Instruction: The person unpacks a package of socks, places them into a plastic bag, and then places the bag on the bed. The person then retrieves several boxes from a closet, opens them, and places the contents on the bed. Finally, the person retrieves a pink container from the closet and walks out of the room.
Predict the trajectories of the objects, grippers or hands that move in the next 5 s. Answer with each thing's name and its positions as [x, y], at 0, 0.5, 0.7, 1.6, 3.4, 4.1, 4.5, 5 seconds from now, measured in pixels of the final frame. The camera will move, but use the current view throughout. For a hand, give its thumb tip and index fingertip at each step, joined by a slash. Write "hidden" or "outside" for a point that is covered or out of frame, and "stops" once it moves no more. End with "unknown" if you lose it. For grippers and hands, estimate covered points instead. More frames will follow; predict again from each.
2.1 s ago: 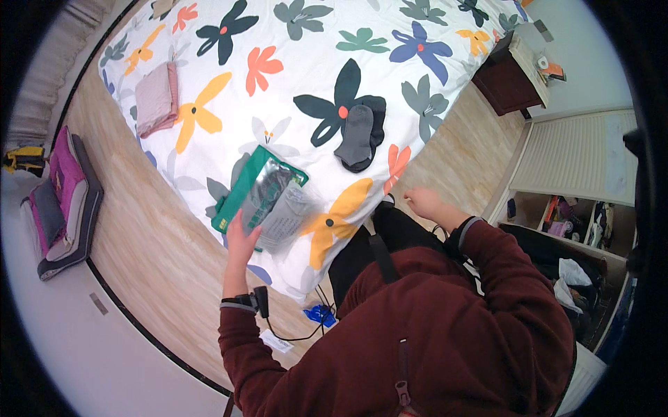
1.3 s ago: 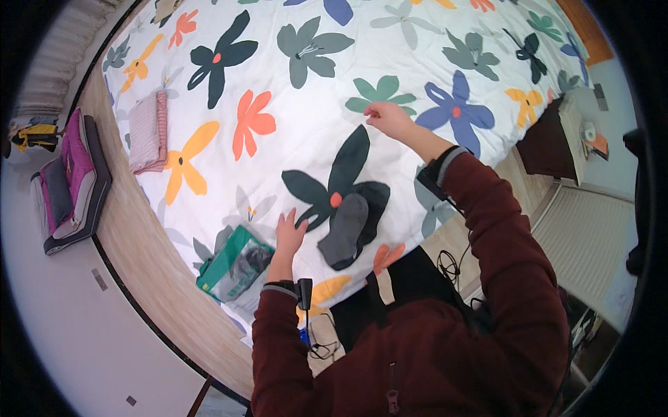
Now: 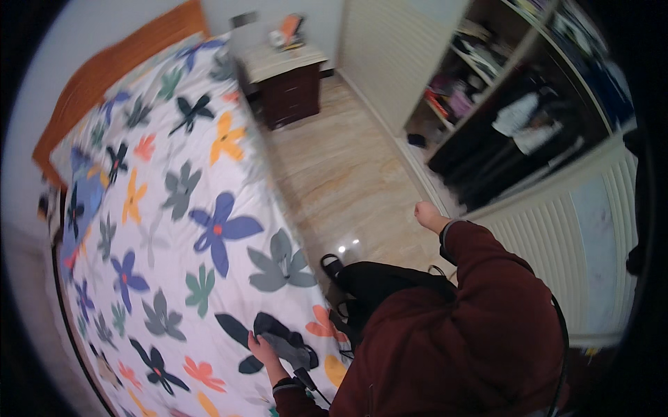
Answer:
navy socks with tan cuffs: [416, 140] [416, 140] [416, 140] [416, 140] [407, 139] [404, 146] [407, 149] [404, 154]
left hand: [258, 335]/[250, 331] [336, 185]/[334, 175] [364, 151]/[362, 146] [398, 169]/[399, 170] [402, 127]/[405, 135] [404, 144]/[401, 148] [407, 148]/[403, 153] [405, 154]/[400, 159]
right hand: [417, 213]/[417, 213] [468, 229]/[468, 231] [471, 203]/[472, 201] [425, 148]/[426, 147] [413, 130]/[412, 131] [437, 113]/[446, 104] [426, 70]/[423, 75] [418, 71]/[414, 78]

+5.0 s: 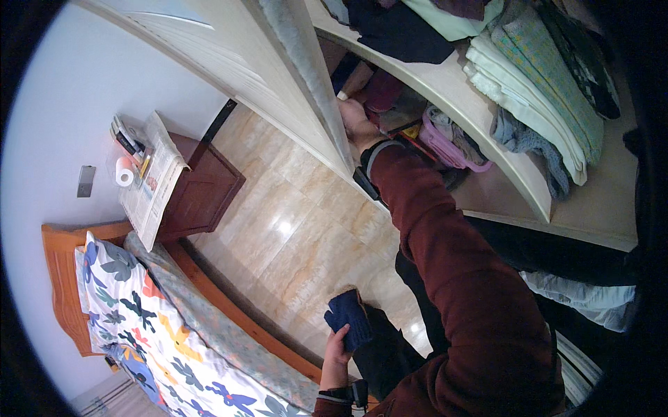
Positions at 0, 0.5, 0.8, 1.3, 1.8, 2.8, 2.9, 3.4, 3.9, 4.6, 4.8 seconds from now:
navy socks with tan cuffs: [350, 318] [343, 316] [316, 314] [256, 365] outside outside outside outside outside stops
blue box lid: [344, 71] [371, 105] [412, 214] [279, 385] outside outside outside outside outside outside outside
beige box base: [357, 80] [382, 119] [356, 196] [279, 388] outside outside outside outside outside outside outside
left hand: [348, 326]/[348, 318] [339, 326]/[340, 315] [309, 337]/[301, 315] outside/[268, 392] outside outside outside outside outside outside outside
right hand: [327, 95]/[327, 109] [384, 86]/[391, 82] [438, 210]/[408, 207] outside/[255, 394] outside outside outside outside outside outside outside

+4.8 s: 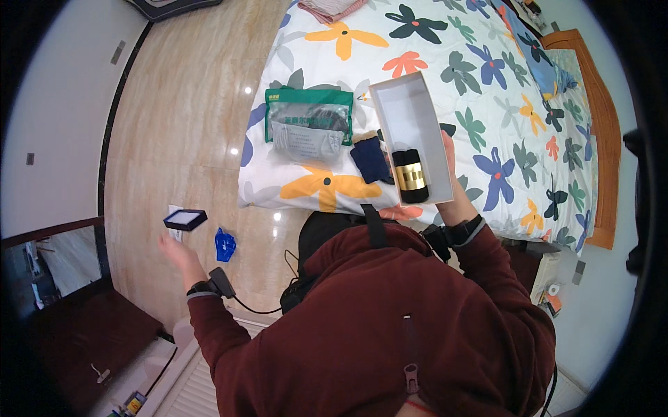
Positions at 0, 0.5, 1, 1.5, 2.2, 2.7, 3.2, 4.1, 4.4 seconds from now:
blue box lid: [185, 219] [211, 223] [211, 223] [211, 223] [211, 223] [211, 223] hidden hidden hidden
beige box base: [411, 139] [376, 134] [419, 126] [451, 145] [386, 156] [241, 238] [199, 225] hidden hidden
black sock roll with gold band: [410, 176] [388, 181] [315, 141] [307, 179] [331, 148] [349, 126] [349, 126] hidden hidden
left hand: [167, 224]/[168, 219] [375, 185]/[389, 160] [316, 148]/[321, 132] [310, 180]/[311, 182] [368, 153]/[376, 154] [245, 243]/[244, 237] [206, 250]/[214, 254] [473, 248]/[474, 245] [519, 290]/[520, 289]
right hand: [440, 129]/[399, 131] [409, 134]/[375, 131] [443, 121]/[417, 117] [473, 145]/[451, 136] [408, 153]/[383, 153] [368, 162]/[363, 161] [397, 168]/[390, 168] [461, 354]/[460, 352] [455, 362]/[454, 359]

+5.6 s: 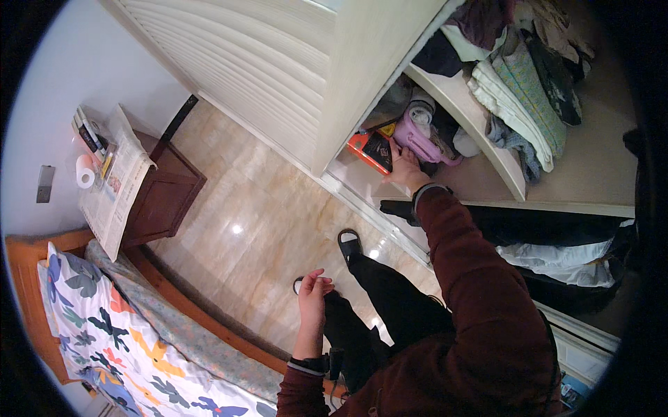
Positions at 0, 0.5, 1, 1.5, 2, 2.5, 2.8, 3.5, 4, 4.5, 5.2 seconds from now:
long orange box lid: [372, 152] [360, 150] [357, 163] [388, 247] [437, 320] [461, 359] [480, 378] [419, 407] [352, 388] [390, 386] [454, 374]
long gold box base: hidden hidden [362, 177] [388, 298] [436, 394] outside outside [501, 403] outside outside [518, 399]
two black sock rolls with gold bands: hidden hidden hidden hidden hidden hidden [489, 403] [521, 397] outside [504, 416] [522, 402]
left hand: [320, 278]/[322, 270] [325, 273]/[328, 264] [335, 274]/[338, 264] [358, 315]/[371, 291] [452, 381]/[465, 364] [466, 416]/[473, 403] [468, 410]/[474, 409] [519, 392]/[502, 405] outside [508, 412]/outside [530, 393]/[515, 402]
right hand: [386, 180]/[393, 136] [380, 183]/[389, 147] [394, 205]/[400, 181] [424, 355]/[425, 318] outside/[466, 402] outside outside outside outside outside outside

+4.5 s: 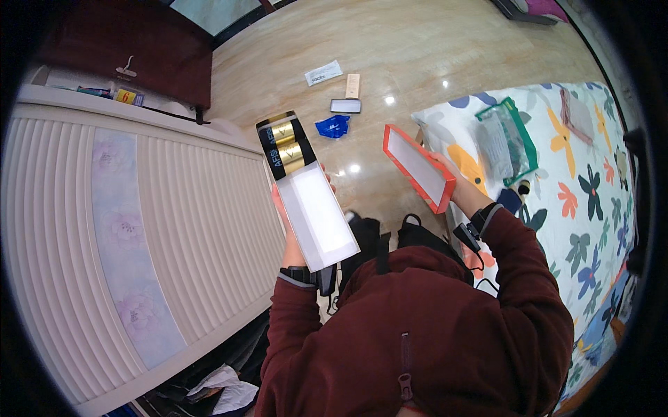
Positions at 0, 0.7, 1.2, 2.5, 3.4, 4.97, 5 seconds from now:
long orange box lid: [419, 168] [306, 60] [360, 131] stops
long gold box base: [307, 192] [278, 98] [303, 80] [310, 65] [323, 90] hidden hidden
two black sock rolls with gold bands: [286, 145] [270, 54] [310, 35] [264, 43] [510, 196] [513, 192] [513, 192]
left hand: [272, 182]/[317, 163] [243, 72]/[276, 70] [274, 43]/[301, 53] [292, 46]/[317, 57] [331, 56]/[346, 66] [393, 112]/[397, 108] [403, 123]/[406, 121]
right hand: [431, 152]/[412, 161] [322, 44]/[331, 37] [303, 48]/[303, 31] [278, 64]/[273, 14] [509, 192]/[519, 205] [346, 312]/[347, 311] [338, 319]/[338, 318]

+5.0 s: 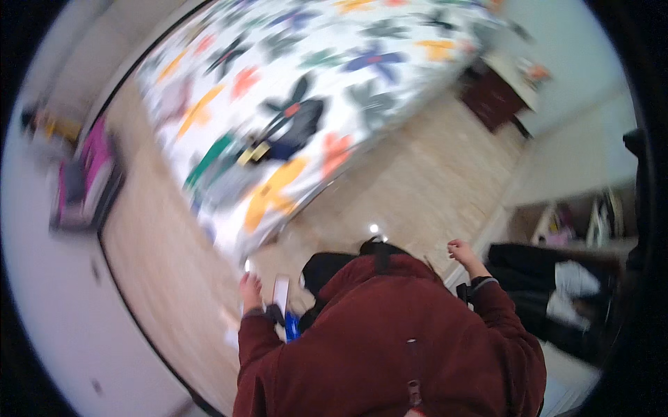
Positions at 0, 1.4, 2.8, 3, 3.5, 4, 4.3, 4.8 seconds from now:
clear container with pink lid: hidden [571, 206] [568, 206] [569, 208] [546, 174] [543, 218] [543, 247] [548, 254]
left hand: [249, 279]/[247, 275] [548, 128]/[548, 139] [529, 140]/[526, 149] [537, 150]/[533, 158] [550, 166]/[539, 179] [541, 209]/[532, 221] [544, 240]/[532, 255] [550, 254]/[538, 272]
right hand: [444, 247]/[444, 246] [534, 227]/[532, 230] [567, 201]/[568, 212] [560, 205]/[563, 220] [536, 177]/[539, 196] [537, 218]/[533, 240] [535, 249]/[529, 274] [549, 252]/[539, 284]

